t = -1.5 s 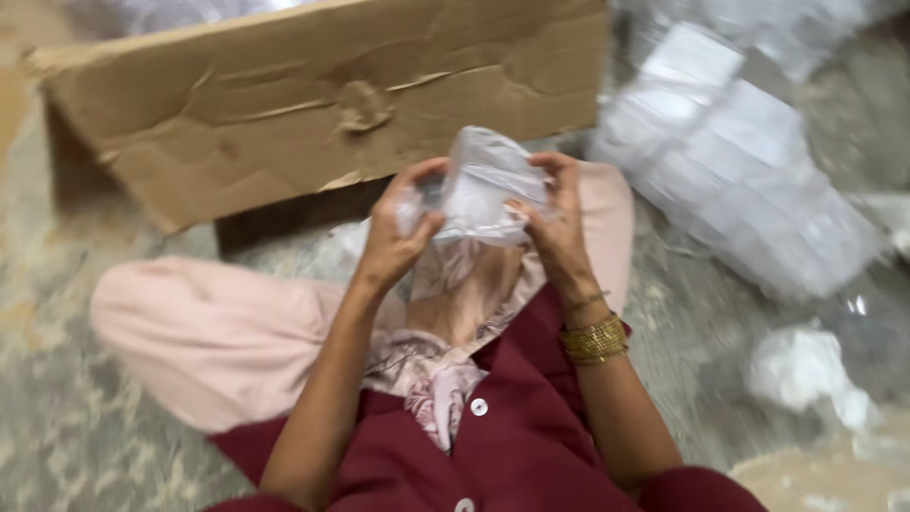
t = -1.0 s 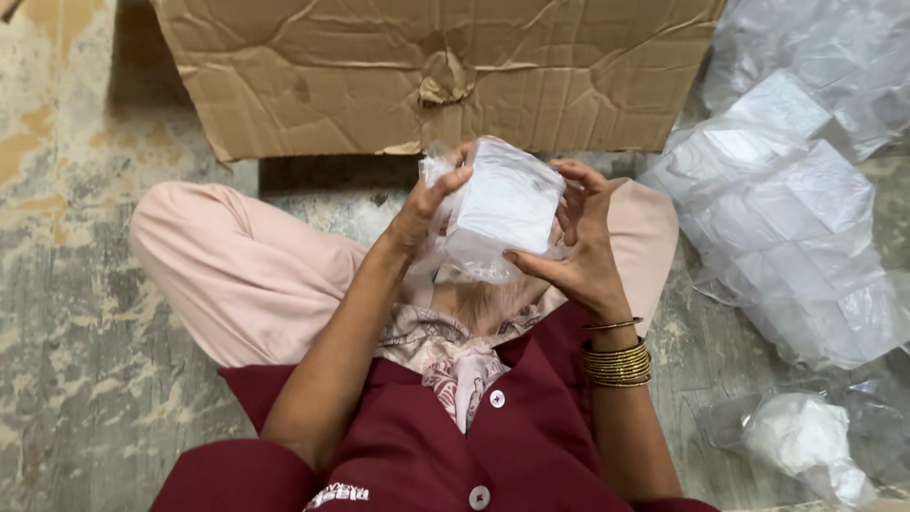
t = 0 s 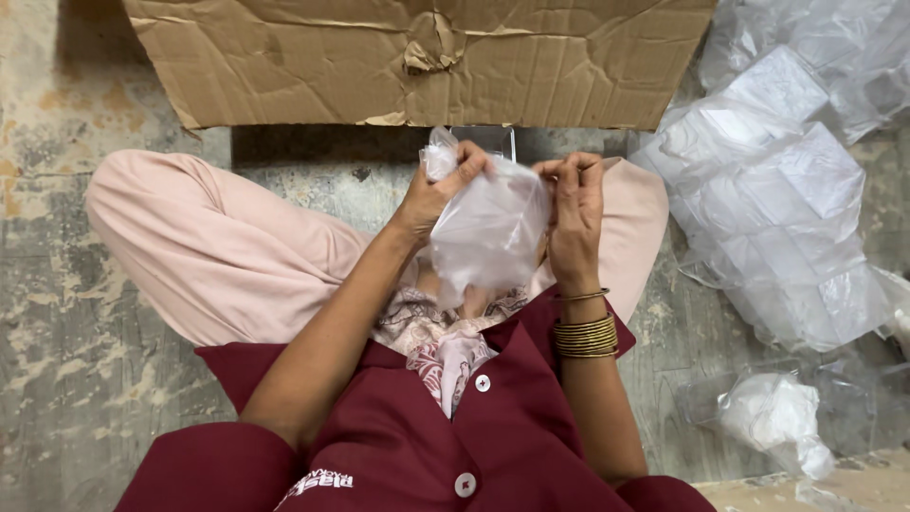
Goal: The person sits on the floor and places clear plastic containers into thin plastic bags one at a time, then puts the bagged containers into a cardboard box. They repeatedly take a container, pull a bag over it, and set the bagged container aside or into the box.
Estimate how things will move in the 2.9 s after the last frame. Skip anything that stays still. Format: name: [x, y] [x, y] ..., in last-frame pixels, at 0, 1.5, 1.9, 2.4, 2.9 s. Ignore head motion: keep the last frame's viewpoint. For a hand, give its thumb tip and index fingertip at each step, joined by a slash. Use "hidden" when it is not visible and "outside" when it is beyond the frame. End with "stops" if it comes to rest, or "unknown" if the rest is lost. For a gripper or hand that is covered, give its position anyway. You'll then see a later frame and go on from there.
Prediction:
clear plastic container: [493, 220] [874, 249] [856, 237] hidden hidden
thin plastic bag: [488, 232] [883, 256] [867, 236] hidden hidden
clear plastic container: [486, 142] [486, 142] [486, 142] [445, 177] [455, 167]
bunch of thin plastic bags: [439, 154] [366, 223] [386, 219] [295, 198] [344, 191]
left hand: [481, 159]/[484, 173] [443, 248]/[454, 232] [457, 228]/[479, 201] [395, 196]/[386, 191] [444, 134]/[416, 125]
right hand: [567, 172]/[562, 164] outside [838, 286]/[866, 287] [635, 274]/[642, 268] [491, 163]/[513, 151]

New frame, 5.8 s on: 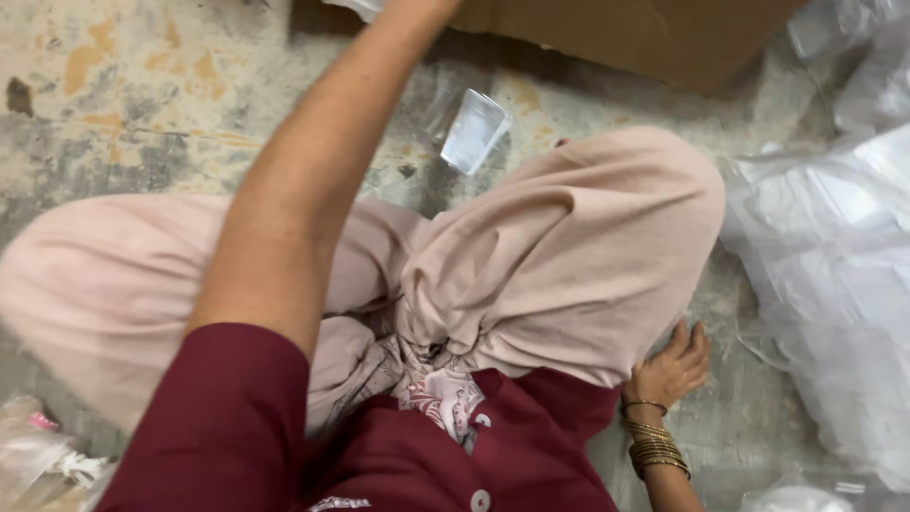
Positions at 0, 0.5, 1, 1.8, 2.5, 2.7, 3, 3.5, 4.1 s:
clear plastic container: [475, 131] [475, 131] [475, 131] [519, 225] [520, 213] stops
bunch of thin plastic bags: hidden outside [359, 36] [434, 187] [434, 181] [431, 183] [426, 181] stops
right hand: [649, 333]/[687, 311] [625, 264]/[645, 238] [642, 351]/[650, 323] [658, 293]/[669, 266] [528, 207]/[557, 102] outside outside outside outside

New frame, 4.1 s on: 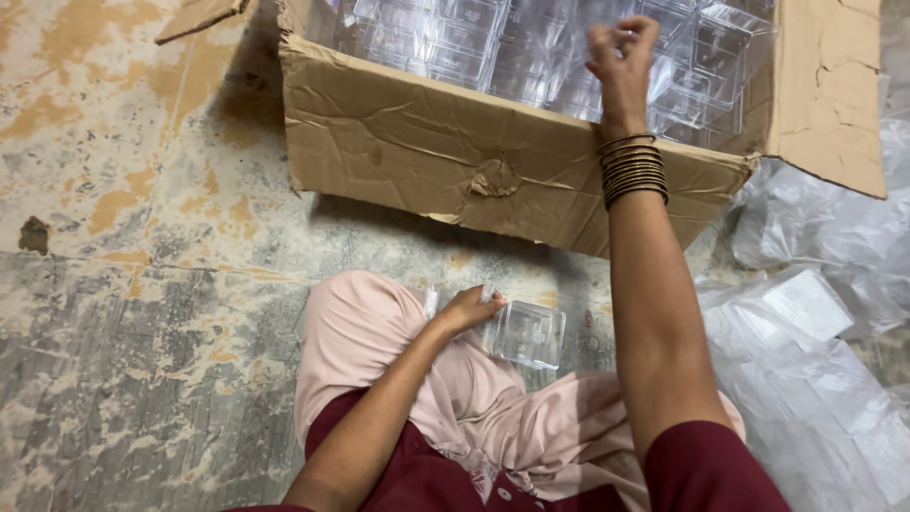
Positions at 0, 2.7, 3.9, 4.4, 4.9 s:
clear plastic container: hidden [576, 210] [585, 333] stops
bunch of thin plastic bags: [434, 300] [428, 299] [353, 33] [368, 62] [389, 101]
left hand: [514, 298]/[506, 302] [504, 295]/[499, 297] [479, 56]/outside unknown
right hand: [588, 16]/[615, 10] [585, 253]/[617, 191] [580, 295]/[580, 289] [569, 300]/[571, 298] [603, 294]/[596, 292]

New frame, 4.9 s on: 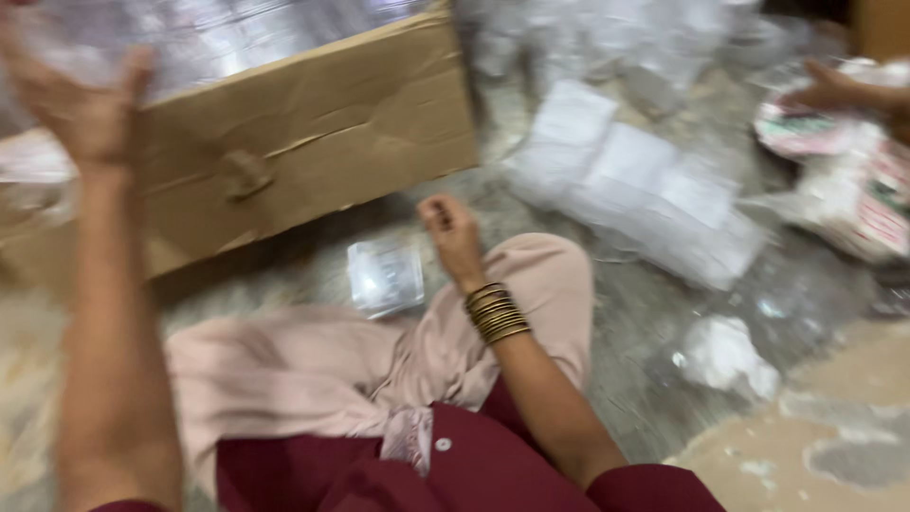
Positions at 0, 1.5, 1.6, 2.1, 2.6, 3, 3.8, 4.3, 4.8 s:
thin plastic bag: hidden hidden hidden hidden hidden hidden [414, 293] [384, 286] [392, 266]
bunch of thin plastic bags: [36, 168] [347, 321] [347, 322] [357, 326] [365, 329] [354, 335] [357, 326] [340, 285] [363, 286]
left hand: [158, 91]/[12, 22] [337, 303]/[355, 290] [334, 299]/[353, 291] [363, 304]/[374, 319] [362, 309]/[366, 296] [363, 307]/[365, 292] [386, 302]/[382, 287] [353, 270]/[347, 244] [357, 247]/[356, 256]
right hand: [423, 207]/[421, 208] [380, 291]/[394, 294] [384, 286]/[395, 288] [381, 317]/[391, 295] [391, 305]/[399, 307] [391, 306]/[394, 308] [450, 268]/[435, 246] [423, 264]/[391, 228] [423, 242]/[401, 226]

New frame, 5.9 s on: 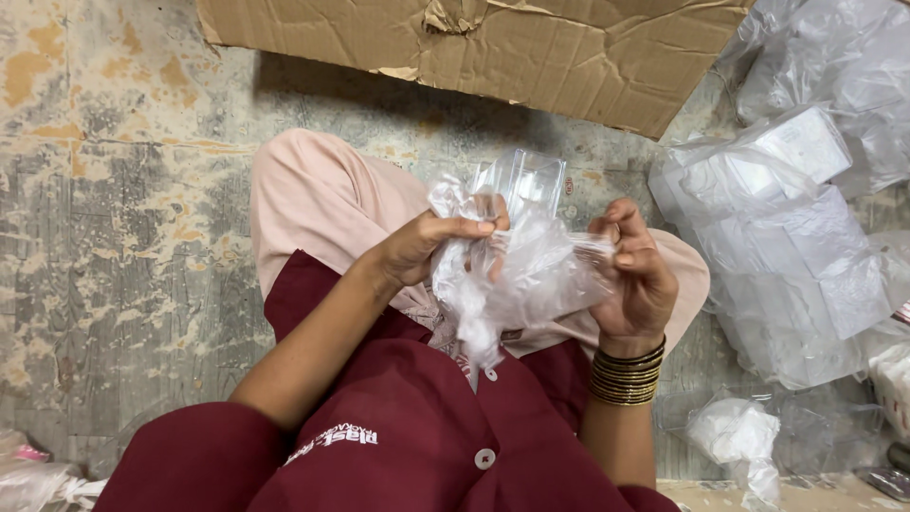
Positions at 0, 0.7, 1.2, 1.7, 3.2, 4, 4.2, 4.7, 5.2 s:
clear plastic container: [529, 178] [526, 167] [516, 181] [512, 176] [517, 168] [503, 243] [510, 204] [521, 178] [510, 188]
thin plastic bag: [547, 267] [507, 199] [510, 188] [484, 209] [512, 174] [499, 246] [505, 207] [505, 185] [496, 195]
bunch of thin plastic bags: [462, 270] [471, 173] [404, 157] [442, 169] [470, 110] [443, 198] [457, 173] [413, 140] [488, 110]
left hand: [479, 229]/[500, 220] [501, 166]/[508, 118] [502, 151]/[516, 124] [479, 160]/[487, 135] [478, 97]/[505, 108] [474, 212]/[481, 204] [490, 171]/[494, 150] [512, 147]/[517, 123] [511, 142]/[510, 141]
right hand: [612, 254]/[611, 215] [573, 177]/[574, 132] [576, 177]/[573, 147] [553, 190]/[559, 141] [590, 154]/[588, 132] [577, 219]/[583, 201] [569, 191]/[590, 132] [570, 164]/[568, 140] [568, 170]/[562, 163]

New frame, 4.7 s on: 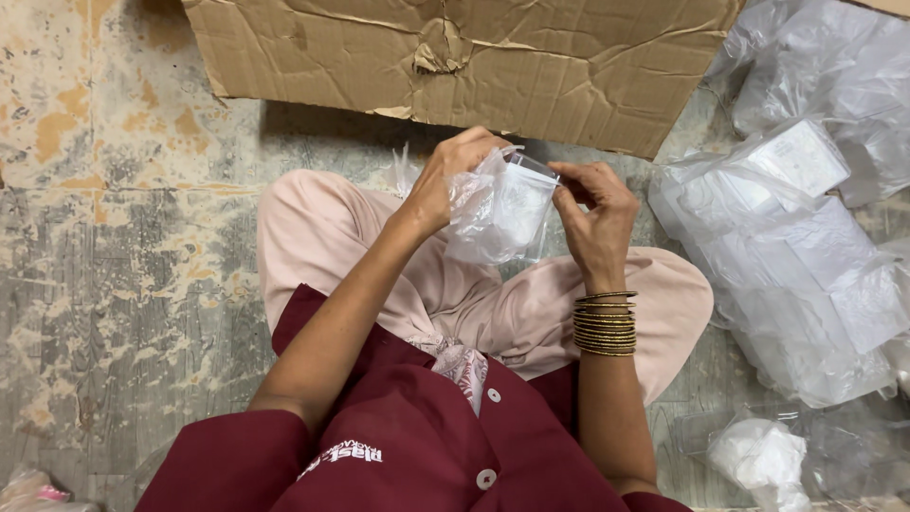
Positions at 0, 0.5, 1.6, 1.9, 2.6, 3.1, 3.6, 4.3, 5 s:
clear plastic container: [524, 214] [524, 214] [524, 214] [524, 214] [524, 214] [517, 220] [508, 212] [510, 200] [509, 195]
clear plastic container: [515, 203] [506, 212] [410, 287] [744, 372] [855, 379] hidden hidden hidden hidden
thin plastic bag: [500, 210] [493, 220] [406, 288] [737, 369] [858, 382] hidden hidden hidden hidden
bunch of thin plastic bags: [408, 174] [481, 140] [476, 227] [432, 259] [399, 263] [440, 283] [446, 236] [460, 245] [480, 266]
left hand: [502, 175]/[506, 152] [504, 169]/[504, 168] [485, 228]/[482, 238] [446, 201]/[444, 220] [412, 207]/[417, 218] [463, 230]/[463, 238] [444, 203]/[466, 205] [460, 197]/[500, 207] [479, 216]/[492, 224]
right hand: [561, 188]/[557, 165] [560, 193]/[553, 188] [506, 295]/[499, 298] [833, 398]/[820, 400] outside [511, 227]/[559, 192] [551, 217]/[554, 195] [530, 219]/[530, 224] [516, 228]/[513, 249]

